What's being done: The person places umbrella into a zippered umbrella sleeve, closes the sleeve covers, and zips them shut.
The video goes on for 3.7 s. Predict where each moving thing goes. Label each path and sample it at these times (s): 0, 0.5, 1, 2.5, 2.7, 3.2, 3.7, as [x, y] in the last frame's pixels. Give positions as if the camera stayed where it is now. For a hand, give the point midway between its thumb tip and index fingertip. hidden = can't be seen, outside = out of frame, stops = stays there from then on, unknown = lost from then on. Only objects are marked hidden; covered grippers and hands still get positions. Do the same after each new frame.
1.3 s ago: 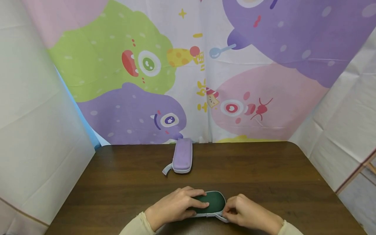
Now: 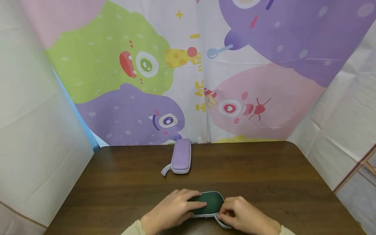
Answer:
dark green zippered umbrella case: [196, 204] [196, 207] [195, 205] [214, 199] [214, 198] [213, 190] hidden
left hand: [198, 205] [180, 202] [175, 198] [202, 177] [203, 175] [204, 169] unknown
right hand: [215, 211] [209, 194] [209, 197] [215, 205] [215, 205] [215, 197] unknown

